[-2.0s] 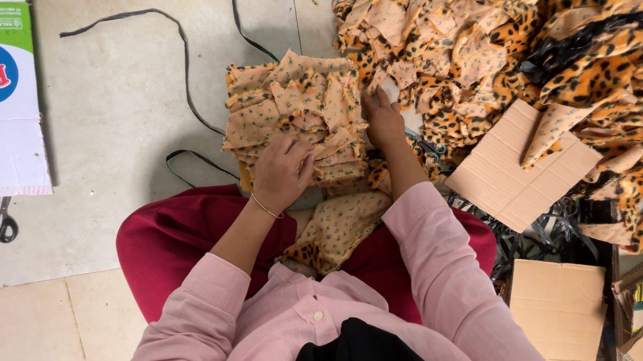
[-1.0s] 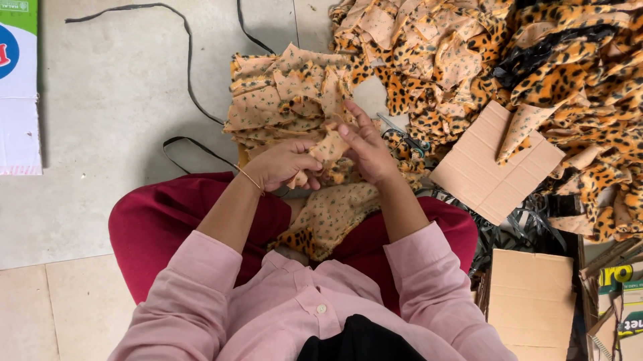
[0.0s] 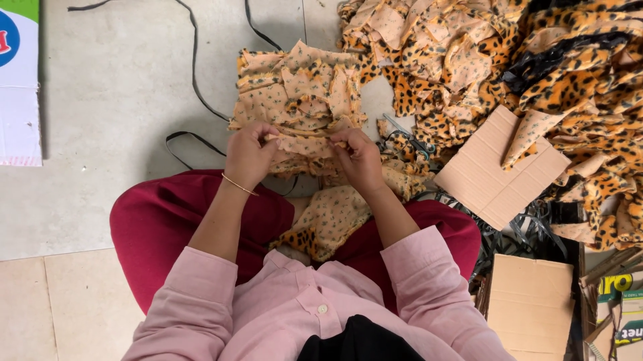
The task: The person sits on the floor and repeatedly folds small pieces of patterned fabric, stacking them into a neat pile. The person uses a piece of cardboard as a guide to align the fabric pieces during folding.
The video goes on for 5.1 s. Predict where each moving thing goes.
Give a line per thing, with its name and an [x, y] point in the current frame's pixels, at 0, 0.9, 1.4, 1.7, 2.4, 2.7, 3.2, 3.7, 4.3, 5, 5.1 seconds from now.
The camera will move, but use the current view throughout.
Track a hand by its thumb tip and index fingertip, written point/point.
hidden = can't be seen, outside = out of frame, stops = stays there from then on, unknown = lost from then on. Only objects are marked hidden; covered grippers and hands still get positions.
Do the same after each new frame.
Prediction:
leopard-print fabric scrap: [303, 145] [323, 145] [323, 145] hidden hidden hidden hidden hidden hidden hidden hidden
leopard-print fabric scrap: [404, 97] [404, 97] [404, 97] [411, 86] [340, 118] [325, 125] [310, 112] hidden hidden hidden hidden
left hand: [278, 142]/[278, 135] [309, 151]/[293, 141] [324, 134]/[315, 132] [338, 116]/[334, 111] [326, 105]/[334, 93] [312, 136]/[298, 120] [287, 107]/[281, 88] [311, 100]/[314, 71] [309, 110]/[306, 82] [339, 97]/[330, 68] [337, 100]/[327, 68]
right hand: [334, 142]/[332, 136] [347, 122]/[346, 125] [393, 119]/[406, 100] [402, 97]/[406, 83] [344, 124]/[352, 91] [346, 125]/[352, 138] [337, 111]/[344, 116] [320, 101]/[325, 72] [318, 104]/[324, 80] [369, 99]/[355, 89] [368, 97]/[365, 90]

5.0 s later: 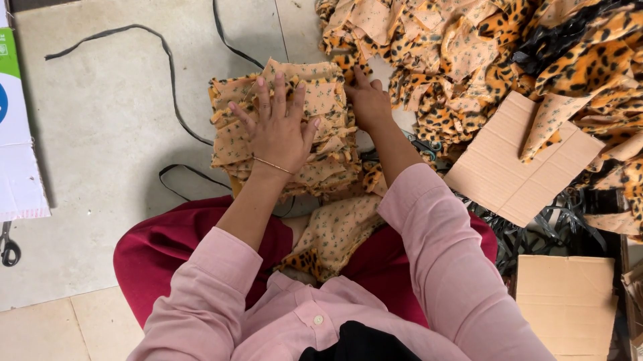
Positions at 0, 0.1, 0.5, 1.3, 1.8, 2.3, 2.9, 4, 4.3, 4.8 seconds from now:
leopard-print fabric scrap: [353, 64] [358, 70] [368, 89] [255, 104] [282, 108] [296, 105] stops
leopard-print fabric scrap: hidden hidden hidden [353, 127] [353, 127] [353, 127] [363, 117] [320, 131] stops
left hand: [316, 118]/[302, 86] [315, 121]/[300, 87] [311, 130]/[297, 95] [234, 101]/[220, 82] [277, 101]/[282, 97] [292, 112]/[289, 107] [291, 119]/[286, 108] [320, 126]/[319, 102] stops
right hand: [358, 103]/[343, 94] [357, 100]/[354, 93] [380, 94]/[390, 78] [287, 88]/[300, 71] [323, 91]/[320, 86] [364, 93]/[360, 86] [360, 135]/[360, 134] [327, 131]/[325, 124] [340, 124]/[333, 116] [420, 127]/[424, 100]

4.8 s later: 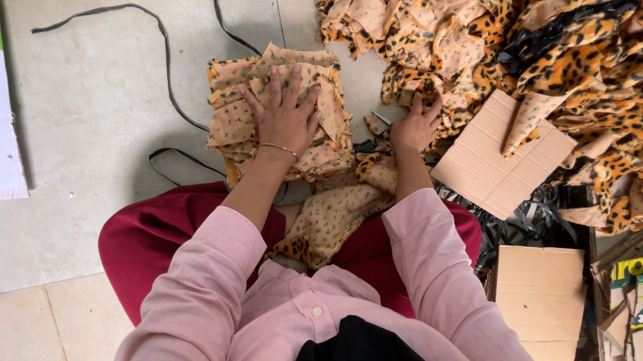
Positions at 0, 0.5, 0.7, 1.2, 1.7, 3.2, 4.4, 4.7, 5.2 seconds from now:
leopard-print fabric scrap: [424, 97] [387, 96] [371, 112] [295, 153] [249, 91] [253, 69] [274, 66] stops
left hand: [320, 111]/[320, 87] [377, 120]/[368, 73] [372, 144]/[360, 102] [274, 144]/[277, 160] [237, 95]/[232, 91] [211, 69]/[205, 63] [281, 102]/[272, 70] [277, 108]/[271, 78] [279, 105]/[273, 77]
right hand: [412, 122]/[416, 97] [410, 90]/[408, 78] [409, 106]/[407, 83] [307, 143]/[301, 130] [257, 100]/[264, 75] [278, 60]/[273, 50] [274, 81]/[276, 55] [277, 88]/[279, 64] [277, 79]/[282, 61]

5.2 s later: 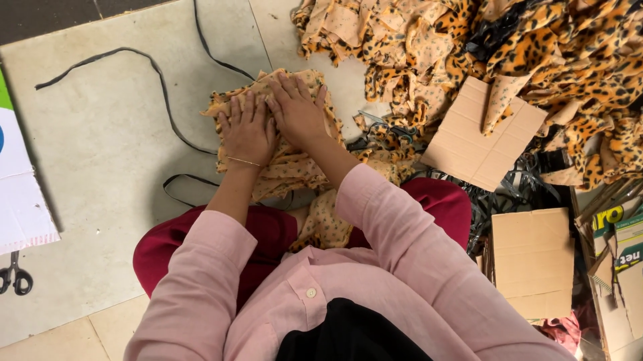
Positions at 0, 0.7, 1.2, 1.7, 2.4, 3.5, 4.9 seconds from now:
leopard-print fabric scrap: hidden [415, 102] [408, 113] [355, 124] [279, 136] hidden hidden
leopard-print fabric scrap: hidden hidden hidden hidden hidden [401, 86] [282, 109]
left hand: [273, 121]/[263, 96] [391, 141]/[390, 112] [408, 140]/[391, 103] [347, 119]/[345, 111] [260, 147]/[249, 150] [400, 105]/[396, 89] [278, 121]/[276, 101]
right hand: [268, 100]/[270, 81] [409, 118]/[407, 105] [420, 108]/[422, 97] [359, 130]/[364, 99] [308, 121]/[302, 114] [404, 107]/[410, 85] [289, 130]/[282, 111]

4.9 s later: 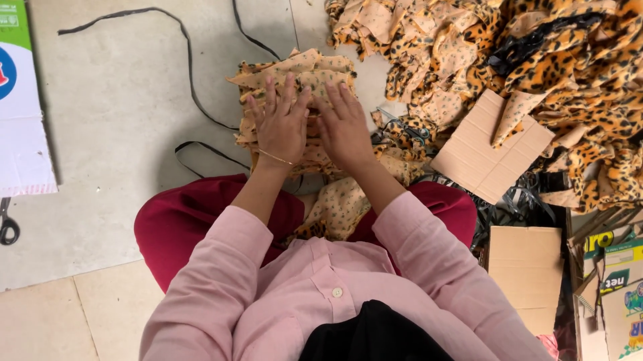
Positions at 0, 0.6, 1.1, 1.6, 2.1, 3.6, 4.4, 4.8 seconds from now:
leopard-print fabric scrap: hidden hidden [425, 118] [428, 107] [434, 113] [337, 125] hidden hidden
left hand: [307, 106]/[310, 86] [359, 99]/[365, 74] [395, 145]/[406, 122] [426, 114]/[431, 107] [423, 117]/[421, 103] [326, 127]/[329, 125] [415, 139]/[417, 131] [399, 125]/[399, 107]
right hand: [317, 117]/[313, 97] [348, 116]/[355, 89] [422, 129]/[418, 119] [440, 107]/[439, 101] [448, 120]/[451, 113] [346, 125]/[341, 120] [425, 131]/[416, 132] [420, 128]/[418, 120]

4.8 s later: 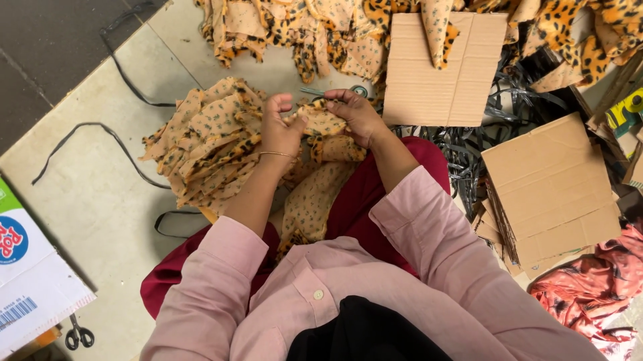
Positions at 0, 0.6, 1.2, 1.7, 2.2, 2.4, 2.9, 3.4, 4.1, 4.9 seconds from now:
leopard-print fabric scrap: [318, 120] [264, 141] [193, 151] hidden hidden hidden hidden hidden hidden hidden
leopard-print fabric scrap: hidden hidden hidden hidden hidden hidden [331, 114] [325, 118] [251, 137] [235, 144]
left hand: [300, 116]/[289, 100] [250, 152]/[242, 123] [178, 157]/[163, 136] [217, 151]/[199, 133] [211, 149]/[195, 130] [247, 137]/[236, 111] [333, 139]/[325, 107] [332, 130]/[300, 107] [232, 133]/[230, 131] [212, 146]/[211, 135]
right hand: [328, 104]/[327, 94] [285, 129]/[280, 113] [205, 144]/[189, 129] [219, 152]/[203, 131] [217, 150]/[204, 127] [274, 127]/[268, 116] [330, 110]/[332, 103] [330, 102]/[332, 98] [261, 130]/[259, 104] [247, 131]/[240, 124]

